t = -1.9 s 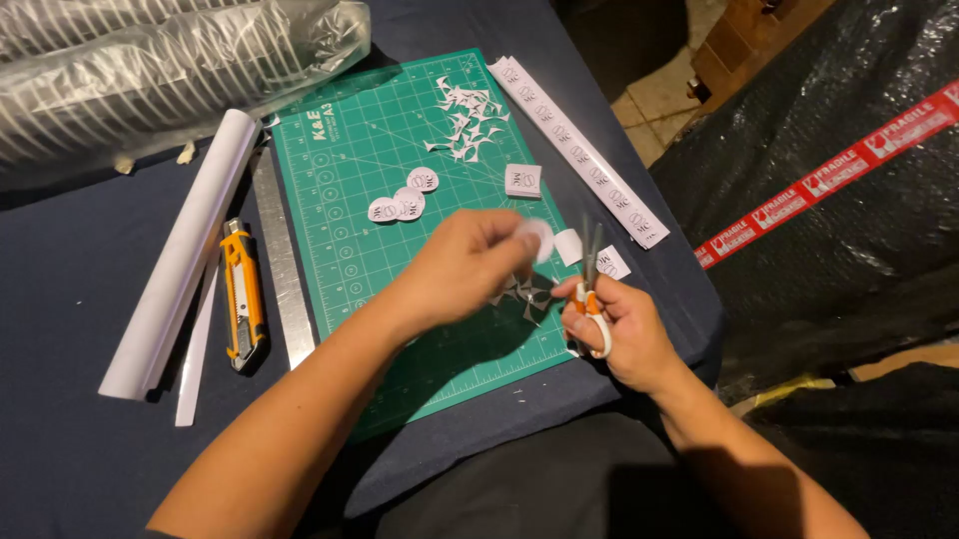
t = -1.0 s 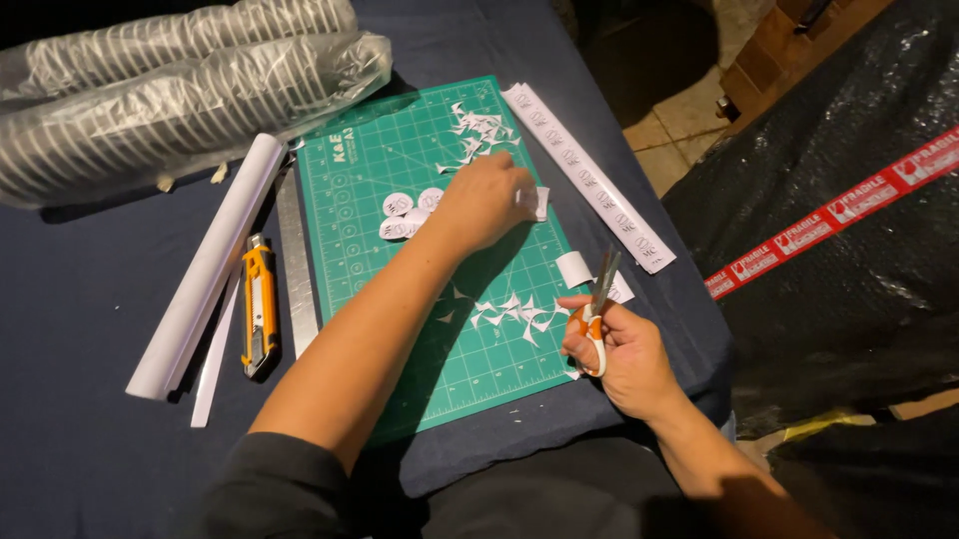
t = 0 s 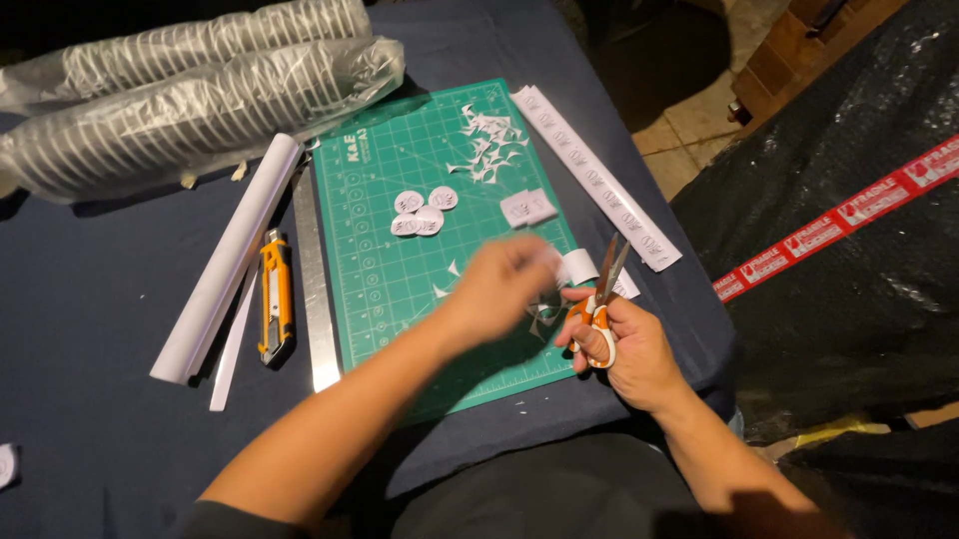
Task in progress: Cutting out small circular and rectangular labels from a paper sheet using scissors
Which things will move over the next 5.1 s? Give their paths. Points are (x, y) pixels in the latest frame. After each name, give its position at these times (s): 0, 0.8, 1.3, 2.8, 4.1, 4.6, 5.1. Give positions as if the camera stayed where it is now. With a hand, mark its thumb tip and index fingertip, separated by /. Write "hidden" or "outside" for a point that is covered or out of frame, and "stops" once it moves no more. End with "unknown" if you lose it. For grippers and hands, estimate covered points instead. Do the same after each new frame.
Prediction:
orange and white scissors: (599, 305) (566, 290) (587, 253) (555, 309) stops
square white paper label: (548, 265) (511, 265) (530, 261) (520, 276) stops
left hand: (551, 268)/(559, 270) (519, 253)/(540, 258) (529, 264)/(544, 262) (536, 277)/(538, 289) (536, 279)/(538, 292) (537, 274)/(538, 284) (526, 275)/(530, 286)
right hand: (570, 326)/(565, 299) (555, 318)/(541, 297) (540, 268)/(566, 236) (533, 336)/(543, 348) (534, 332)/(540, 348) (533, 323)/(539, 340) (534, 331)/(541, 345)

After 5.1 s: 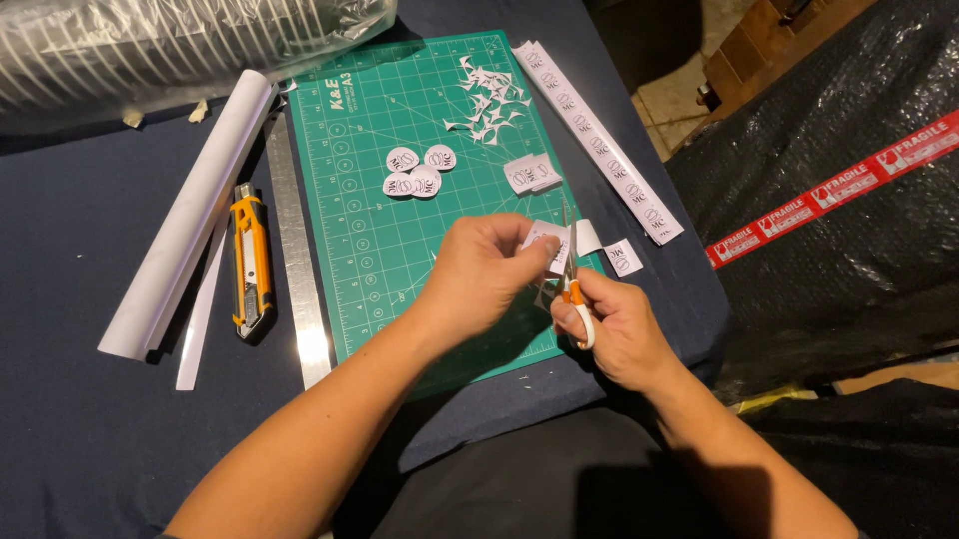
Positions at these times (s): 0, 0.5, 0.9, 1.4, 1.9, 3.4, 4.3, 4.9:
left hand: (548, 246)/(551, 257) (550, 250)/(550, 261) (550, 248)/(552, 260) (550, 246)/(552, 258) (541, 256)/(539, 268) (553, 247)/(557, 257) (547, 259)/(551, 269) (555, 263)/(556, 276)

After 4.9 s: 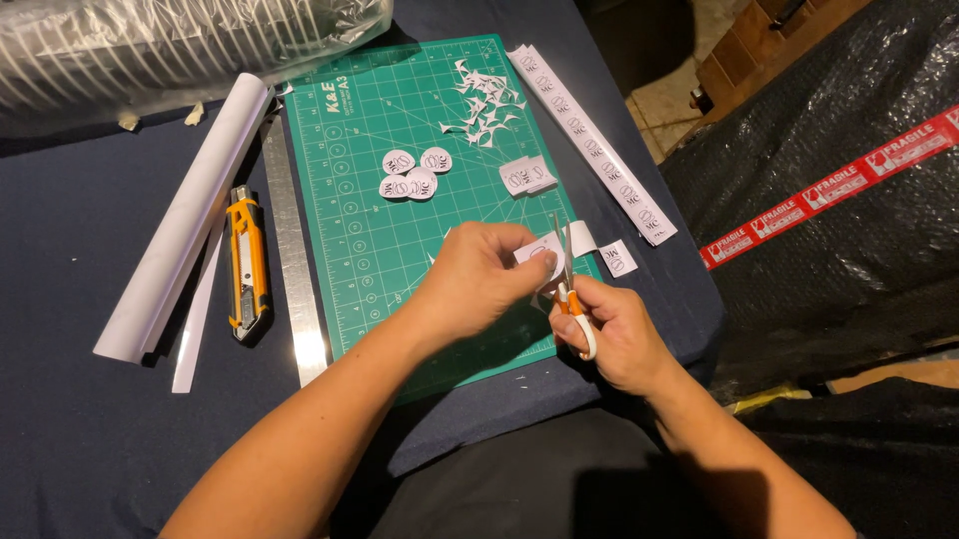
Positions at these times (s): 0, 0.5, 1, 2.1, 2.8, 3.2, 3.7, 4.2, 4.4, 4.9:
right hand: (545, 320)/(556, 330) (549, 318)/(557, 327) (551, 322)/(548, 312) (546, 313)/(549, 327) (549, 317)/(554, 329) (548, 321)/(553, 331) (546, 319)/(540, 307) (551, 322)/(551, 318) stops

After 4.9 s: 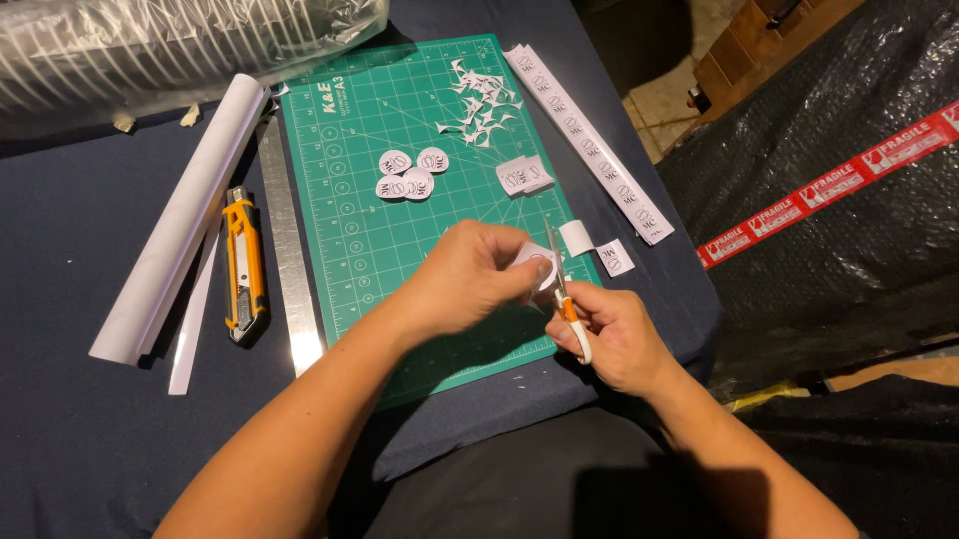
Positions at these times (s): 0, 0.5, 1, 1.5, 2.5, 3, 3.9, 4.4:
left hand: (544, 269)/(542, 288) (552, 252)/(555, 261) (553, 255)/(560, 261) (552, 251)/(558, 258) (552, 257)/(558, 266) (545, 261)/(554, 269) (540, 275)/(547, 283) (542, 277)/(549, 286)

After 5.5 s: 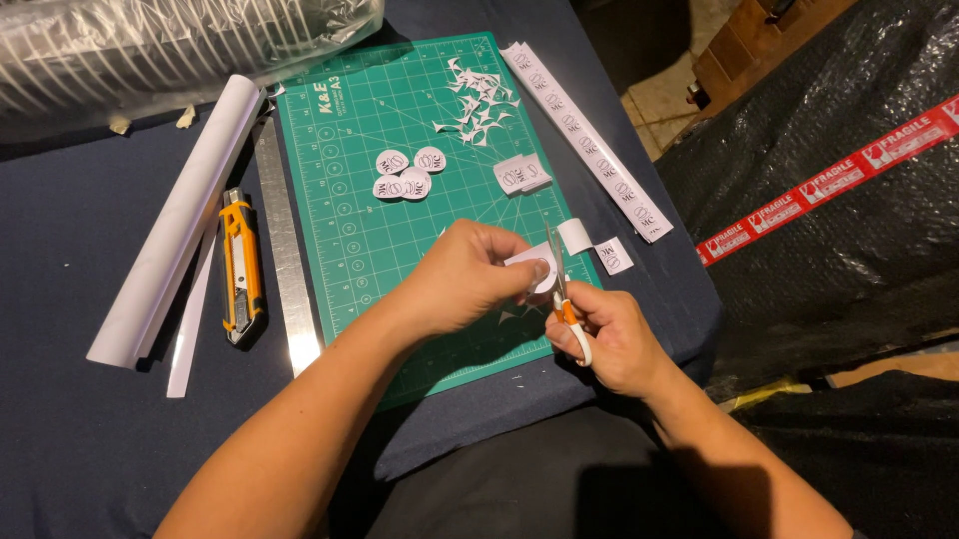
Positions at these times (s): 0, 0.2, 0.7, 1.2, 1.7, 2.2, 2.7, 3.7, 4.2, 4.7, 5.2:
left hand: (539, 276)/(546, 285) (537, 274)/(544, 283) (538, 274)/(545, 283) (540, 271)/(546, 280) (542, 271)/(549, 280) (533, 277)/(541, 286) (544, 256)/(543, 272) (548, 263)/(545, 281) (547, 255)/(546, 275) stops
right hand: (547, 326)/(549, 327) (546, 326)/(548, 328) (544, 326)/(544, 323) (545, 326)/(549, 332) (545, 324)/(552, 337) (545, 327)/(552, 335) (534, 310)/(533, 311) (540, 315)/(546, 322) (538, 315)/(537, 313) (540, 317)/(544, 328) (541, 317)/(548, 332)

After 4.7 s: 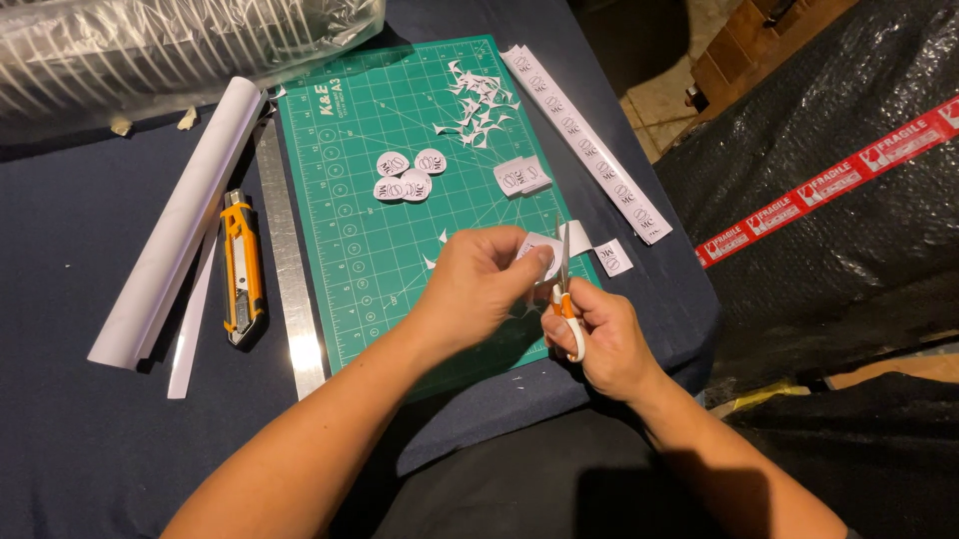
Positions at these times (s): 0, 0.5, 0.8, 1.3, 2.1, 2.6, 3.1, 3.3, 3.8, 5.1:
left hand: (548, 254)/(548, 275) (550, 251)/(544, 276) (551, 253)/(546, 277) (548, 260)/(544, 283) (544, 269)/(537, 288) (544, 266)/(545, 283) (544, 260)/(544, 279) (543, 261)/(544, 279) (545, 265)/(545, 282) (540, 274)/(538, 289)

